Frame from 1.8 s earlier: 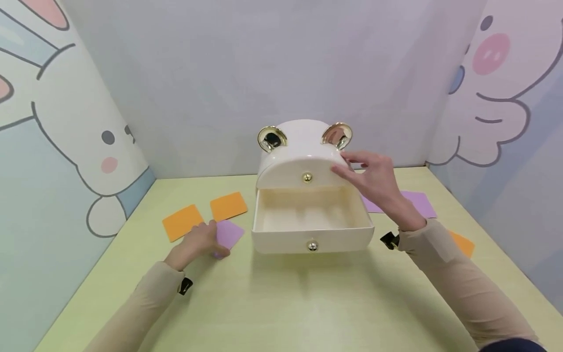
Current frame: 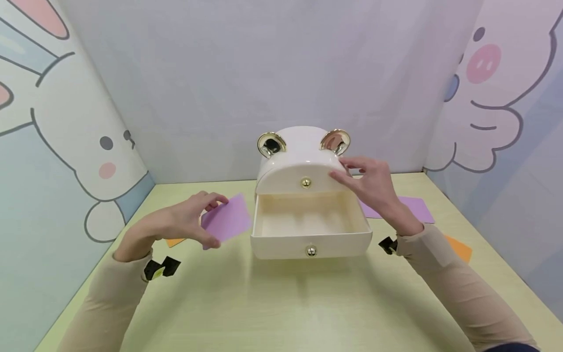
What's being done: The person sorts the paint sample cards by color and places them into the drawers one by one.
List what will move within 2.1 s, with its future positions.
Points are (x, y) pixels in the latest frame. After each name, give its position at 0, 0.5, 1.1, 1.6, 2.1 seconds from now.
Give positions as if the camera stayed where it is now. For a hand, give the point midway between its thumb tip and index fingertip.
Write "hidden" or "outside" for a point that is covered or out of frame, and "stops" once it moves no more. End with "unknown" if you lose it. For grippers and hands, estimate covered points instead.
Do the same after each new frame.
purple paint sample card: (226, 221) (262, 210) (280, 211) (285, 213) (290, 226)
left hand: (220, 227) (254, 217) (275, 217) (279, 217) (284, 214)

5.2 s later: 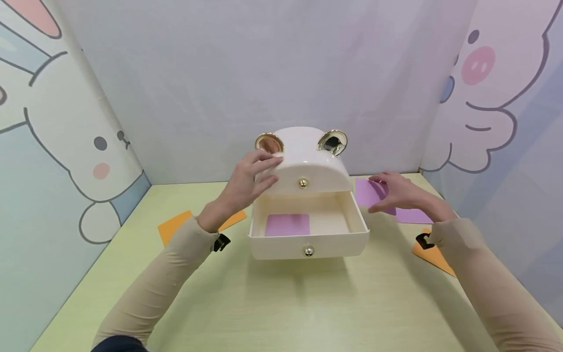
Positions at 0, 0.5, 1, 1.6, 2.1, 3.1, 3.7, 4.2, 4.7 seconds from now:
purple paint sample card: (375, 196) (379, 193) (357, 204) (332, 212) (328, 214) (322, 212) stops
right hand: (372, 197) (379, 201) (360, 215) (334, 224) (330, 225) (398, 189) (408, 211) stops

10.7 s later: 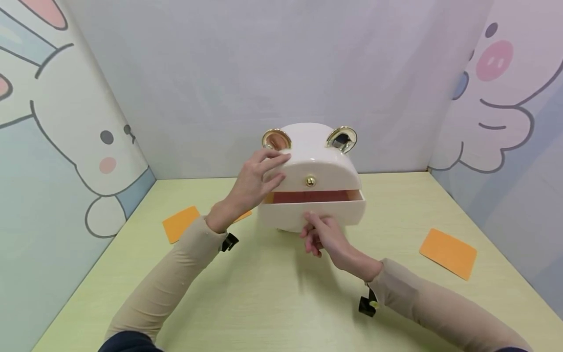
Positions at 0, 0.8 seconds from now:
right hand: (304, 227) (304, 215)

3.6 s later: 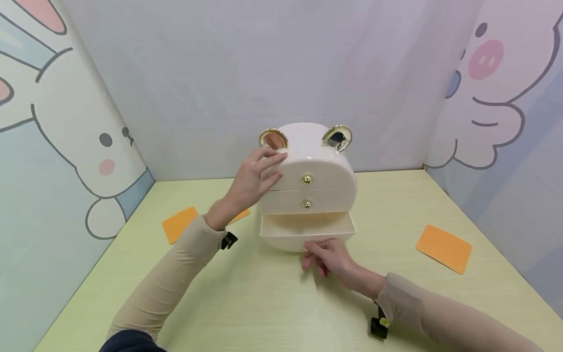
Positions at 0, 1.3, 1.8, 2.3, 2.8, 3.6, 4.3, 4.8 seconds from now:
white curved-base drawer with gold knob: (307, 233) (310, 246) stops
orange paint sample card: (443, 249) (443, 249) (443, 249) (443, 249) (440, 250) (389, 225) (334, 231) (326, 234)
right hand: (304, 255) (308, 281) (341, 264) (437, 236) (444, 247) (393, 233) (340, 241) (330, 243)

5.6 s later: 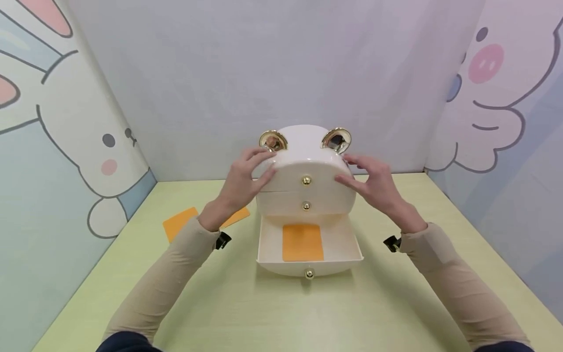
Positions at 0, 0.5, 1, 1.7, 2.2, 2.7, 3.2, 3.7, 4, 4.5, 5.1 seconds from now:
orange paint sample card: (237, 216) (237, 216) (233, 211) (232, 209) (231, 212) (248, 216) (277, 228) (293, 234) stops
left hand: (273, 162) (235, 201) (232, 208) (232, 205) (232, 211) (246, 225) (276, 239) (294, 244) stops

